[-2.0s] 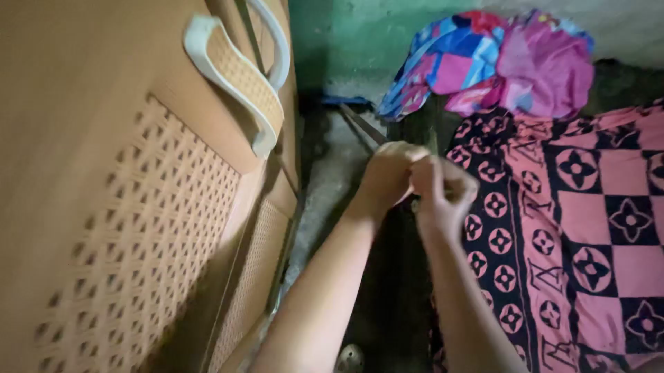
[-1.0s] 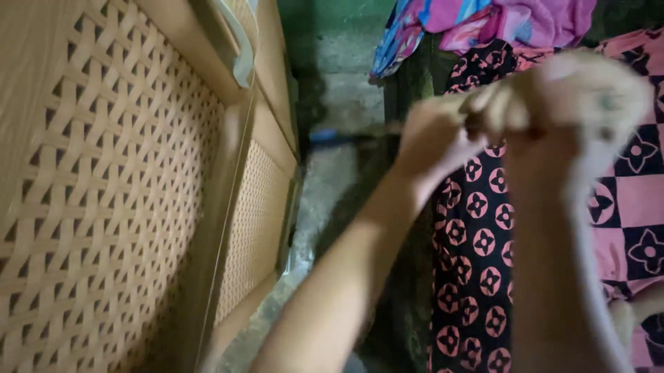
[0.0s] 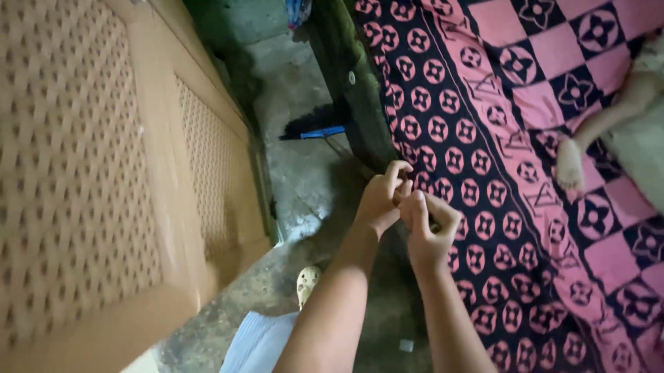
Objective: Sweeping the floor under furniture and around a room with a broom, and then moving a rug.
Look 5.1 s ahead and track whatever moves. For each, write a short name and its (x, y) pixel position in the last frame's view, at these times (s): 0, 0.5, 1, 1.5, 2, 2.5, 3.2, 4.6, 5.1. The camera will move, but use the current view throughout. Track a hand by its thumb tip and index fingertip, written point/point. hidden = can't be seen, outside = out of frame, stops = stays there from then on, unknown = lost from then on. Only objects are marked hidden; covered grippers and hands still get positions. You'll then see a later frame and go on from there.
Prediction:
broom with blue head and wooden handle: (363, 170) (385, 314) outside (284, 262) outside (324, 290) (355, 341) outside outside
left hand: (411, 183)/(407, 168) (454, 323)/(463, 293) outside (341, 266)/(340, 260) (386, 360)/(404, 336) (347, 274)/(349, 255) (375, 371)/(394, 372) outside outside
right hand: (419, 191)/(413, 222) (483, 337)/(463, 363) outside (336, 291)/(333, 320) outside (321, 368)/outside outside outside outside

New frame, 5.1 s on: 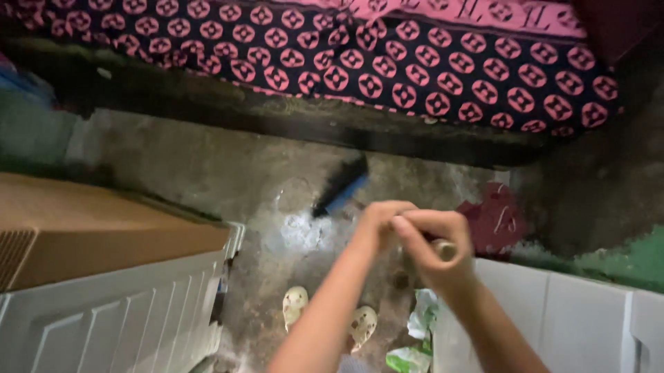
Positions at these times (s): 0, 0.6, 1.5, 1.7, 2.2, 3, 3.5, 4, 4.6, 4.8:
broom with blue head and wooden handle: (365, 209) (290, 193) (472, 197) (517, 186) (546, 137) (514, 220) (576, 287) (536, 203) (517, 330) (562, 362)
left hand: (410, 223)/(418, 215) (294, 190)/(298, 174) (487, 231)/(497, 222) (540, 242)/(535, 235) (567, 178)/(544, 184) (538, 271)/(525, 269) outside/(567, 363) (509, 263)/(527, 260) outside outside
right hand: (395, 223)/(398, 240) (285, 233)/(307, 244) (511, 249)/(502, 253) (570, 226)/(554, 239) (625, 135)/(593, 161) (615, 224)/(578, 247) outside (559, 255)/(540, 259) outside outside

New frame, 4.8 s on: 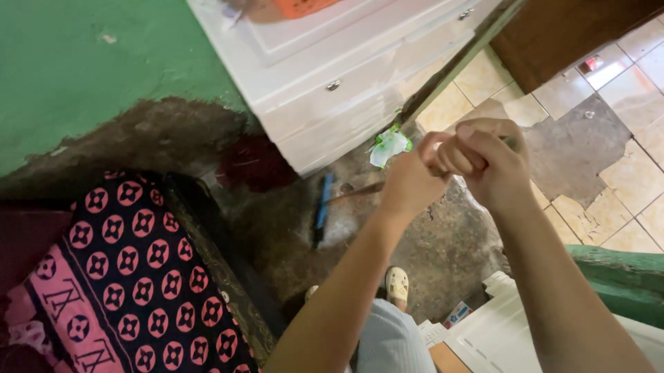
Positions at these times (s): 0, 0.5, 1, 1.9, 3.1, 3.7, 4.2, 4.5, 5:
broom with blue head and wooden handle: (376, 188) (385, 185) (475, 157) (460, 161) (462, 153) (518, 122) (563, 94) (552, 85) (508, 61)
left hand: (450, 173)/(449, 139) (421, 178)/(424, 170) (513, 148)/(516, 152) (519, 135)/(521, 138) (514, 127)/(518, 130) (560, 128)/(566, 122) (635, 86)/(651, 76) (576, 62)/(578, 55) (505, 64)/(498, 69)
right hand: (471, 131)/(488, 168) (432, 182)/(427, 193) (525, 170)/(526, 176) (563, 114)/(556, 115) (544, 129)/(541, 123) (595, 105)/(586, 114) outside unknown

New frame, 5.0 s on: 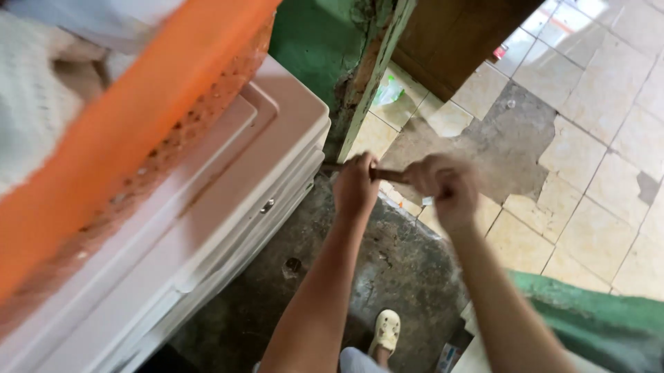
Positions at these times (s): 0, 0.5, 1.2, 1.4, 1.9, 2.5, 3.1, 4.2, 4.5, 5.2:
broom with blue head and wooden handle: (380, 174) (399, 190) (405, 198) (404, 199) (390, 188) (412, 209) (403, 213) (461, 272) (364, 282) (473, 233)
left hand: (385, 158)/(380, 164) (399, 188)/(393, 185) (403, 187)/(399, 185) (405, 199)/(400, 193) (440, 189)/(435, 196) (464, 216)/(456, 217) (404, 204)/(401, 207) (457, 251)/(446, 251) (359, 274)/(355, 263) (540, 220)/(556, 222)
right hand: (470, 166)/(448, 185) (477, 205)/(477, 215) (505, 220)/(497, 237) (488, 219)/(487, 233) (520, 224)/(517, 245) (534, 236)/(532, 250) (488, 244)/(490, 253) (601, 207)/(626, 252) (417, 228)/(413, 257) (574, 241)/(553, 248)

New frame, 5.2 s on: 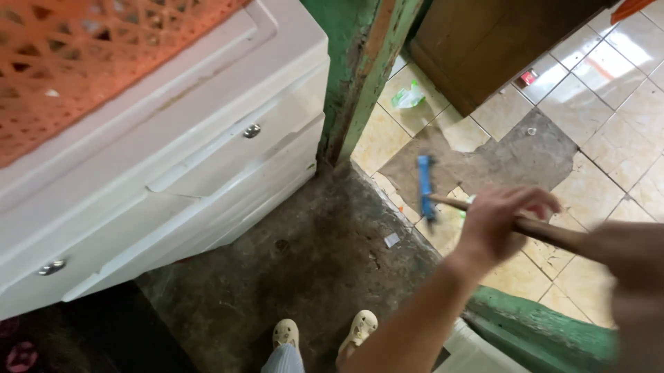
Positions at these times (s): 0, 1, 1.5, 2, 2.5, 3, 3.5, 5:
broom with blue head and wooden handle: (463, 206) (477, 181) (323, 324) (257, 317) (431, 243) outside outside (575, 370)
left hand: (535, 209)/(552, 212) (496, 197)/(493, 202) (434, 294)/(426, 261) (310, 283)/(311, 269) (442, 262)/(445, 237) outside/(199, 372) (225, 350)/(236, 341) (572, 338)/(596, 357)
right hand: (564, 208)/(540, 215) (467, 241)/(467, 237) (421, 324)/(411, 318) (262, 323)/(257, 322) (360, 279)/(374, 283) outside outside/(184, 369) (622, 341)/outside

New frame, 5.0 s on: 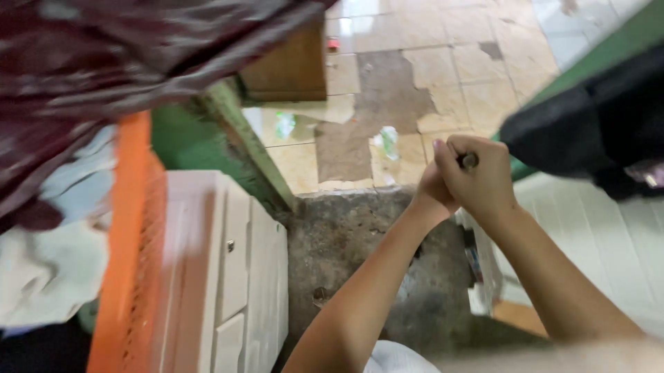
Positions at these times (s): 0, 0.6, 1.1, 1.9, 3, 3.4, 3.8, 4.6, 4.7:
broom with blue head and wooden handle: (462, 164) outside outside (448, 232) (458, 206) (445, 170) (446, 175) (450, 146) (442, 142)
left hand: (460, 152)/(475, 148) outside outside (466, 275)/(474, 268) (503, 244)/(515, 231) (494, 204)/(504, 190) (473, 213)/(491, 201) (475, 173)/(469, 168) (461, 171)/(456, 165)
right hand: (441, 142)/(458, 162) outside outside (479, 291)/(476, 288) (504, 238)/(520, 255) (510, 207)/(518, 225) (475, 200)/(485, 225) (475, 159)/(487, 183) (465, 154)/(474, 178)

